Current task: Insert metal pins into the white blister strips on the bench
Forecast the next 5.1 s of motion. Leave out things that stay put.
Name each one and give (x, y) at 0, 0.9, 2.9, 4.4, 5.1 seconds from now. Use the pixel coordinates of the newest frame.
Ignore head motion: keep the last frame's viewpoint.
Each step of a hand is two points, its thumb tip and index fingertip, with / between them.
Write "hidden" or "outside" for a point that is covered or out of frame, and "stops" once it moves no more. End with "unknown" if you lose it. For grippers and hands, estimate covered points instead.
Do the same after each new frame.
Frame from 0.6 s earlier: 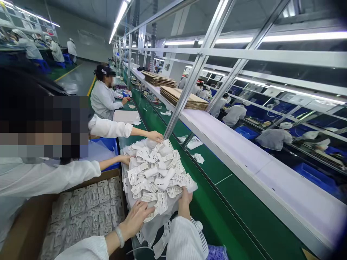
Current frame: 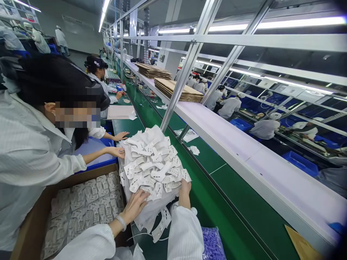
stack of white plastic parts on sheets: (153, 168) (156, 180) stops
left hand: (144, 201)/(150, 195) (139, 210)/(149, 203) outside outside outside

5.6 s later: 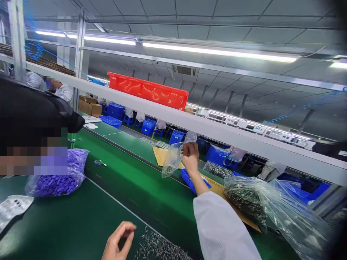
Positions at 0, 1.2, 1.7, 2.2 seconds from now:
small clear bag of pins: (172, 160) outside (169, 174) (178, 164)
right hand: (186, 146)/(181, 147) (173, 223)/(181, 224) (182, 147)/(183, 148) (188, 165)/(189, 166)

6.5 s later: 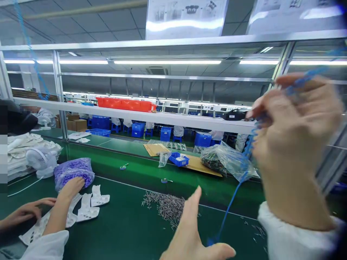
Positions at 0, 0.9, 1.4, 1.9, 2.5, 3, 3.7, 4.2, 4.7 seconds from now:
left hand: (228, 253)/(200, 193) (186, 226)/(191, 231) outside/(190, 259) outside (169, 241)/(174, 229) (168, 220)/(174, 215) outside outside/(195, 253) (166, 233)/(173, 227)
right hand: (266, 90)/(279, 78) (180, 257)/(175, 256) outside outside/(187, 259) (179, 233)/(174, 227) (191, 221)/(186, 219) (197, 209)/(197, 209) (182, 224)/(175, 219) (195, 232)/(189, 228)

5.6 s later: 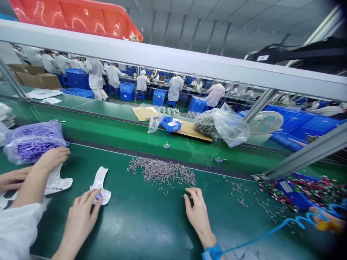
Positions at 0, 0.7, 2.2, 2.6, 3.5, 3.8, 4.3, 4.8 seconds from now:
white curved strip with purple inserts: (100, 186) (147, 222) (153, 223) (148, 223) (149, 219) (151, 215) (161, 228) (219, 198)
left hand: (101, 197)/(103, 190) (132, 220)/(140, 216) (146, 245)/(151, 242) (147, 248)/(151, 244) (145, 250)/(155, 240) (146, 250)/(155, 240) (149, 259)/(150, 240) unknown
right hand: (185, 193)/(183, 188) (172, 199)/(168, 201) (153, 234)/(155, 244) (152, 232)/(156, 242) (152, 232)/(159, 237) (150, 233)/(158, 239) (157, 239)/(164, 251) (216, 203)/(215, 203)

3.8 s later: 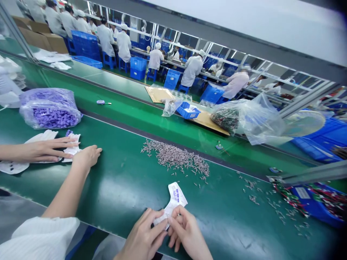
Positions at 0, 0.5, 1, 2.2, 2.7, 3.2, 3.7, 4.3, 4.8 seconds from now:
white curved strip with purple inserts: (174, 201) (180, 214) (240, 195) (235, 190) stops
white curved strip with purple inserts: hidden (78, 152) (78, 152) (78, 152) (78, 152) (110, 168) (156, 191) (159, 190) (158, 189)
left hand: (162, 228)/(171, 221) (165, 236)/(167, 220) unknown
right hand: (167, 215)/(171, 219) (171, 219)/(176, 230) (232, 198)/(229, 198) (177, 199)/(172, 202) unknown

